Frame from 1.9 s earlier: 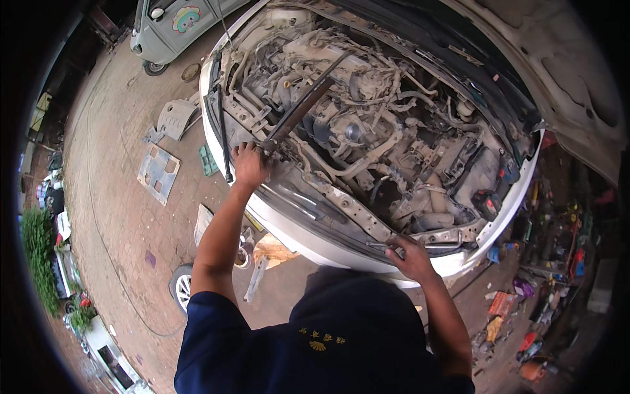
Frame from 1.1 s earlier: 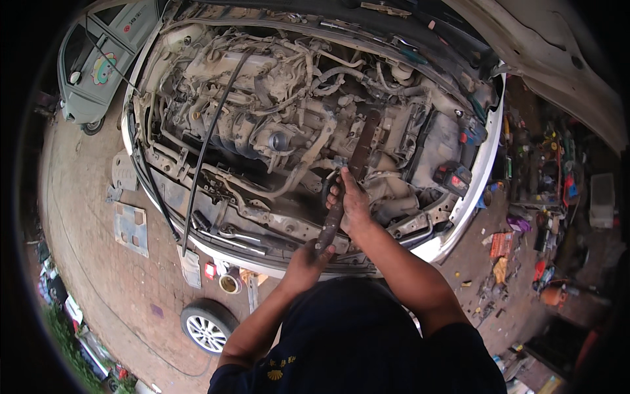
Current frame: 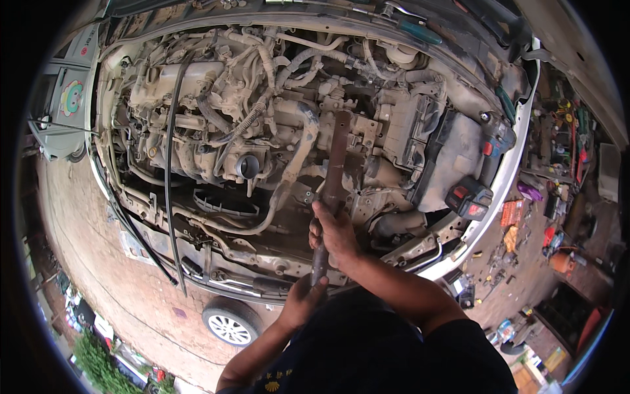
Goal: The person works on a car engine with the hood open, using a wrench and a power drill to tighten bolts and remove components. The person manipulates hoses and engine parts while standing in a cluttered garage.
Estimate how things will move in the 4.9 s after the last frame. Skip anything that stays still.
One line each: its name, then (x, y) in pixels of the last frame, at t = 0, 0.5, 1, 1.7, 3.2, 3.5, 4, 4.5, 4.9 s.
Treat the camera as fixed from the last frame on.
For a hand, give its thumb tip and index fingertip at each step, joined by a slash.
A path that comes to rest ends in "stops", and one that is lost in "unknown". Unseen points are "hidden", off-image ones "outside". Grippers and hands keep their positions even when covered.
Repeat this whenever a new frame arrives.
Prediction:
long rusty metal pipe: (331, 197) (372, 157) (332, 202) (352, 167) (205, 217) (204, 216) (195, 221) stops
left hand: (326, 277)/(325, 286) (352, 214)/(349, 230) (319, 282)/(318, 290) (346, 242)/(343, 256) (226, 290)/(216, 291) (215, 281)/(208, 285) (209, 269)/(198, 261) (343, 60)/(348, 62) (351, 54)/(355, 58)
right hand: (318, 200)/(320, 212) (368, 141)/(366, 156) (314, 206)/(318, 218) (337, 176)/(340, 184) (334, 229)/(332, 232) (349, 226)/(350, 227) (349, 143)/(355, 138) (364, 89)/(374, 87) (366, 85)/(371, 88)

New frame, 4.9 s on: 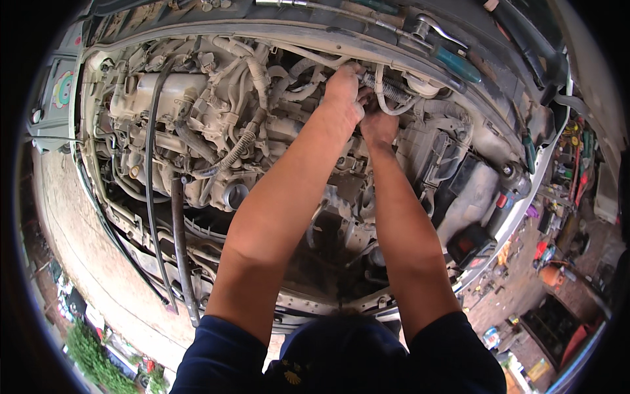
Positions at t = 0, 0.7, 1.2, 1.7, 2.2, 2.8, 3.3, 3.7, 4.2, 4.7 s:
silver offset ring wrench: hidden hidden hidden hidden hidden (357, 103) (364, 126) (369, 133) hidden hidden
left hand: (358, 66)/(361, 70) (380, 95)/(372, 97) (382, 99)/(377, 95) (381, 94)/(378, 94) (378, 93)/(377, 93) (365, 99)/(367, 102) (371, 121)/(370, 124) (377, 127)/(374, 131) (374, 101)/(372, 91) (339, 103)/(335, 90)
right hand: (371, 101)/(376, 103) (503, 118)/(506, 107) (498, 74)/(511, 68) (498, 76)/(505, 68) (497, 74)/(507, 68) (499, 77)/(506, 69) (497, 76)/(505, 69) (495, 74)/(507, 68) (496, 73)/(506, 66) (501, 77)/(507, 76)

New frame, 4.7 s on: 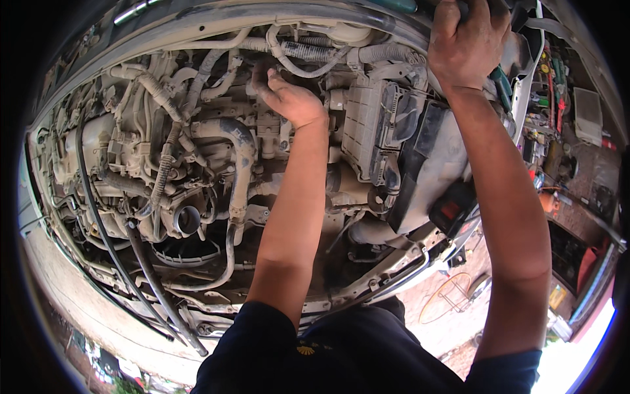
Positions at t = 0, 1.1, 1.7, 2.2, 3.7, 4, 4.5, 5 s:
left hand: (267, 81)/(261, 68) (309, 67)/(302, 67) (315, 76)/(311, 80) (314, 98)/(312, 101) (310, 98)/(300, 118) (321, 100)/(310, 111) (317, 103)/(309, 115) (315, 109)/(309, 124)

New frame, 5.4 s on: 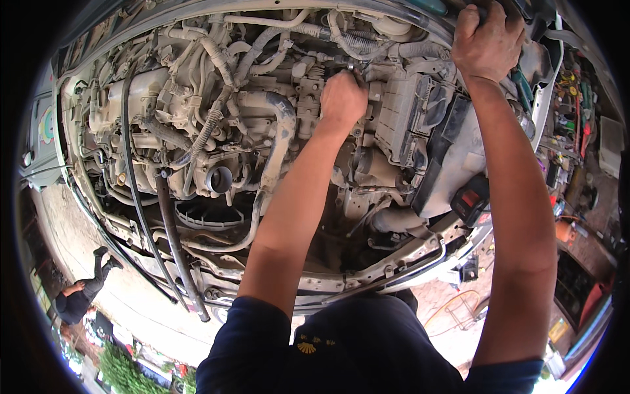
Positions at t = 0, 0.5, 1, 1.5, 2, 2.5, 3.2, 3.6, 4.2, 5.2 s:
silver offset ring wrench: (350, 69) (348, 71) (346, 73) (349, 94) (347, 82) (346, 72) (350, 103) (343, 79) (333, 47) hidden
left hand: (358, 78)/(352, 87) (356, 56)/(348, 54) (356, 68)/(344, 80) (359, 87)/(348, 105) (366, 66)/(362, 60) (357, 75)/(343, 77) (362, 97)/(349, 106) (371, 62)/(364, 57) (341, 58)/(331, 59) (356, 59)/(350, 59)
right hand: (478, 11)/(490, 4) (474, 11)/(490, 3) (475, 9)/(487, 0) (470, 10)/(485, 1) (474, 8)/(486, 2) (476, 10)/(488, 2) (469, 8)/(486, 1) (476, 11)/(490, 4) (468, 7)/outside (467, 6)/outside

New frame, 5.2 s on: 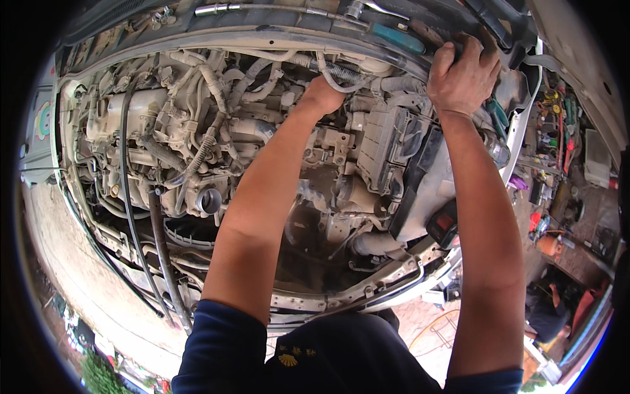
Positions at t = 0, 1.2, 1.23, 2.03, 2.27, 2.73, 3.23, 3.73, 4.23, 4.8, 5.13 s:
silver offset ring wrench: hidden hidden hidden (326, 134) (327, 115) (330, 135) (314, 162) (296, 196) (276, 234) (322, 338) (380, 320)
left hand: (342, 91)/(336, 90) (341, 98)/(332, 100) (341, 93)/(333, 92) (335, 126)/(324, 140) (336, 111)/(325, 122) (342, 133)/(333, 139) (345, 86)/(341, 86) (337, 94)/(334, 96) (233, 247)/(252, 245) (281, 342)/(295, 332) (344, 359)/(342, 346)
right hand: (445, 42)/(456, 34) (446, 44)/(459, 36) (446, 44)/(460, 36) (446, 43)/(464, 34) (444, 43)/(461, 33) (448, 42)/(461, 34) (454, 41)/(472, 32) (452, 41)/(463, 33) (445, 33)/(464, 28) (348, 341)/(347, 318) (390, 334)/(396, 322)

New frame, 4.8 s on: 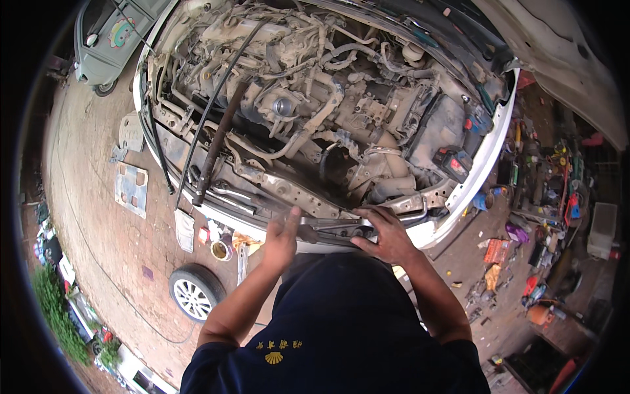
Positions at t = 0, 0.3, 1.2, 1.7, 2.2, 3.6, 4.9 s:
silver offset ring wrench: (333, 225) (385, 243) (399, 254) (380, 271) (390, 250) hidden hidden
left hand: (296, 207)/(308, 216) (347, 251)/(346, 249) (251, 282)/(251, 283) (259, 237)/(261, 234) (291, 225)/(292, 219) (169, 148)/(171, 146) (321, 173)/(324, 164)
right hand: (356, 235)/(361, 210) (391, 260)/(397, 258) (391, 272)/(392, 261) (373, 281)/(376, 273) (385, 262)/(384, 256) (361, 214)/(363, 212) (458, 44)/(481, 48)

